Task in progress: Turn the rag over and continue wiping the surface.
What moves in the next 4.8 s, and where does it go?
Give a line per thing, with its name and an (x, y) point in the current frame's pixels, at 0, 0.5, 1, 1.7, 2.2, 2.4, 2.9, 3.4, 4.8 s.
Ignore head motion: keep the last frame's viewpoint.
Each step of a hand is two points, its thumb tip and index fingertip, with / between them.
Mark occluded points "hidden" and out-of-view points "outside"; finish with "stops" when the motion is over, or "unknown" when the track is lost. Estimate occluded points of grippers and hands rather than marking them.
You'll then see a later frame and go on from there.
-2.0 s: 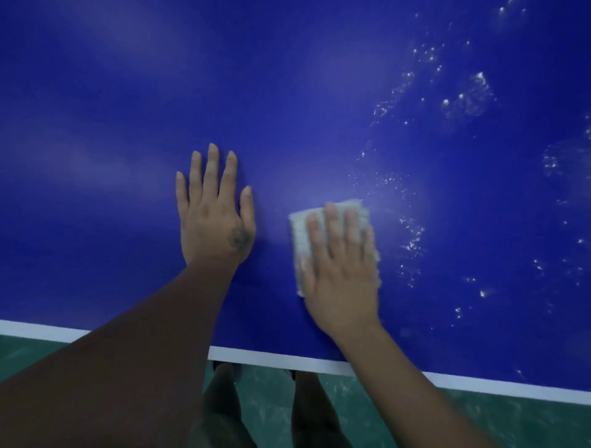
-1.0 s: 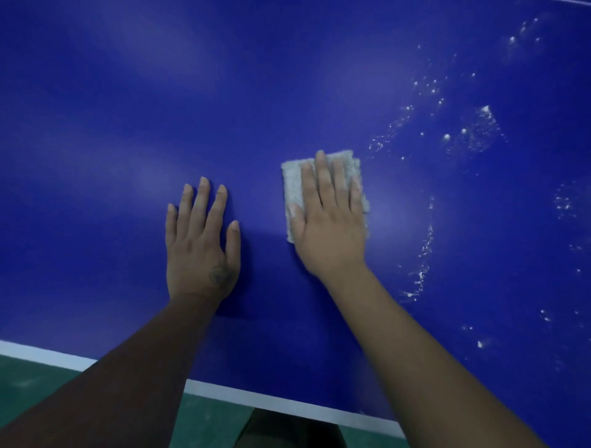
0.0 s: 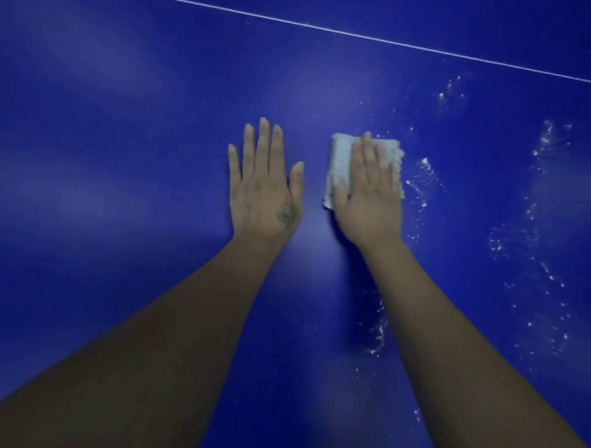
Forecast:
light grey cleaning rag: (365, 172) (373, 132) (369, 90) (455, 84) (447, 96) (430, 107) (382, 144) (428, 140) (388, 251)
left hand: (293, 162)/(268, 127) (286, 169)/(266, 134) (283, 172)/(266, 137) (282, 172)/(267, 138) (284, 172)/(267, 139) (284, 172)/(267, 139) (283, 172)/(266, 137) (284, 170)/(267, 136) (268, 346)/(258, 307)
right hand: (343, 177)/(365, 144) (351, 136)/(370, 105) (347, 94)/(365, 62) (433, 80)/(461, 62) (426, 96)/(453, 72) (407, 104)/(436, 78) (358, 145)/(377, 114) (406, 138)/(436, 113) (362, 256)/(380, 218)

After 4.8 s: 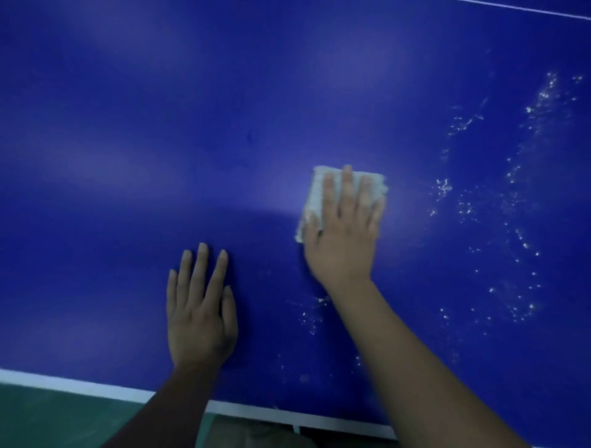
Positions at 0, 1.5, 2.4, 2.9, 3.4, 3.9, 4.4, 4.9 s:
light grey cleaning rag: (343, 207) (364, 341) (358, 395) (366, 355) (403, 301) (418, 228) (447, 203) (456, 133)
left hand: (222, 285)/(216, 251) (221, 286)/(211, 254) (228, 292)/(212, 255) (293, 273)/(283, 237) (319, 262)/(308, 228) (319, 260)/(309, 225) (362, 173)/(341, 140) (344, 173)/(326, 142)
right hand: (316, 210)/(338, 174) (341, 338)/(368, 306) (333, 399)/(345, 356) (340, 361)/(351, 323) (384, 309)/(391, 270) (396, 234)/(410, 200) (428, 214)/(441, 176) (436, 147)/(446, 108)

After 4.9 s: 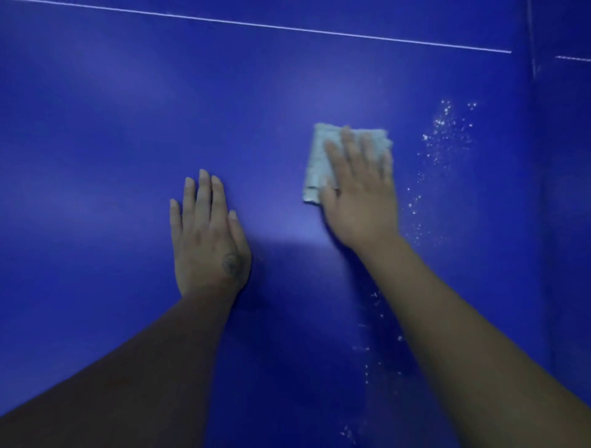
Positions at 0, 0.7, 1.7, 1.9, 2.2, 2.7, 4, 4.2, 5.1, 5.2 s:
light grey cleaning rag: (347, 164) (322, 167) (369, 129) (415, 93) (414, 113) (434, 105) (394, 222) (396, 172) (489, 269) (464, 312)
left hand: (225, 212)/(206, 179) (229, 212)/(206, 178) (298, 180)/(271, 145) (297, 179)/(272, 146) (297, 180)/(271, 147) (297, 182)/(271, 148) (296, 180)/(271, 144) (297, 179)/(271, 144) (301, 190)/(278, 155) (295, 230)/(278, 191)
right hand: (328, 180)/(335, 140) (317, 192)/(309, 152) (361, 141)/(372, 101) (401, 99)/(422, 64) (399, 118)/(416, 83) (418, 114)/(439, 77) (383, 239)/(378, 192) (374, 177)/(382, 139) (468, 262)/(501, 235) (436, 309)/(468, 276)

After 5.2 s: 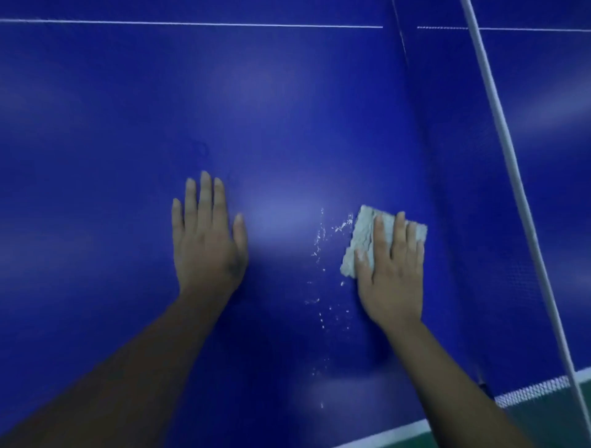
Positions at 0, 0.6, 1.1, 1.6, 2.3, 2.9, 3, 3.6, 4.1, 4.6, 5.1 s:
light grey cleaning rag: (384, 248) (341, 235) (341, 210) (411, 270) (357, 329) (360, 284) (335, 261) (300, 370) (315, 413) (305, 399) (358, 447)
left hand: (231, 213)/(207, 181) (237, 290)/(216, 254) (236, 288)/(216, 253) (239, 290)/(219, 254) (222, 381)/(191, 348) (219, 384)/(190, 350) (219, 385)/(191, 350) (213, 386)/(191, 351) stops
right hand: (364, 250)/(382, 218) (323, 245)/(328, 206) (327, 224)/(327, 186) (394, 274)/(412, 241) (338, 341)/(346, 299) (339, 290)/(353, 253) (312, 268)/(326, 229) (274, 395)/(276, 341) (292, 424)/(292, 381) (283, 409)/(280, 365) outside/(356, 410)

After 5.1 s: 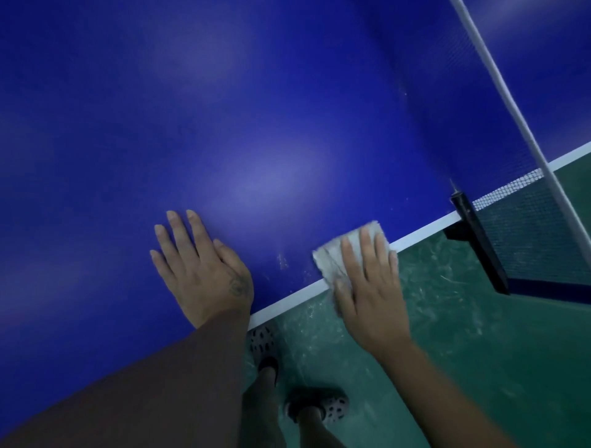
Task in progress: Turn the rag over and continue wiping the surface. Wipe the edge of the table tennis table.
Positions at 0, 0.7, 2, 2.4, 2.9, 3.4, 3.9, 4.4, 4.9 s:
light grey cleaning rag: (356, 263) (349, 234) (332, 248) (352, 256) (445, 320) outside outside outside outside
left hand: (208, 243)/(179, 215) (206, 243)/(180, 215) (211, 241)/(186, 215) (236, 252)/(210, 226) (355, 347)/(358, 329) outside outside outside outside
right hand: (341, 274)/(348, 237) (331, 230)/(341, 197) (307, 252)/(322, 216) (334, 271)/(341, 233) (463, 326)/(455, 302) outside outside outside outside

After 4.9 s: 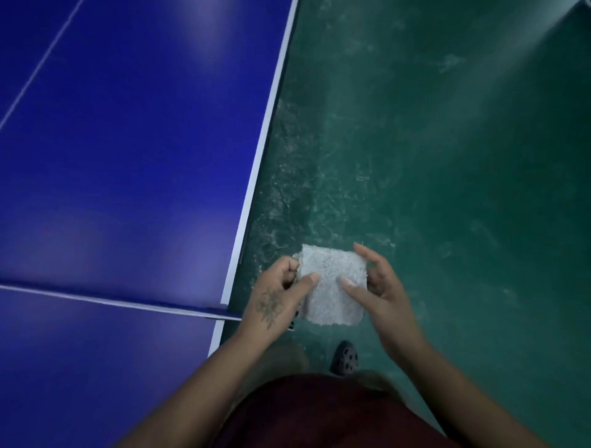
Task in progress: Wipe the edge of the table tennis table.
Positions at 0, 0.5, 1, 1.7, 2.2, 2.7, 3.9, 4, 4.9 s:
light grey cleaning rag: (331, 285) (284, 280) (263, 275) (238, 270) (233, 261) (234, 255) (254, 167) (255, 166) (260, 138)
left hand: (318, 272)/(301, 283) (282, 265)/(272, 235) (215, 242)/(215, 230) (218, 215)/(213, 195) (218, 213)/(213, 193) (215, 214)/(214, 194) (222, 153)/(211, 138) stops
right hand: (343, 284)/(354, 249) (296, 294)/(306, 274) (266, 272)/(276, 270) (245, 257)/(243, 272) (233, 256)/(236, 258) (230, 249)/(247, 246) (254, 156)/(255, 165) (255, 157)/(255, 166) (260, 130)/(259, 137)

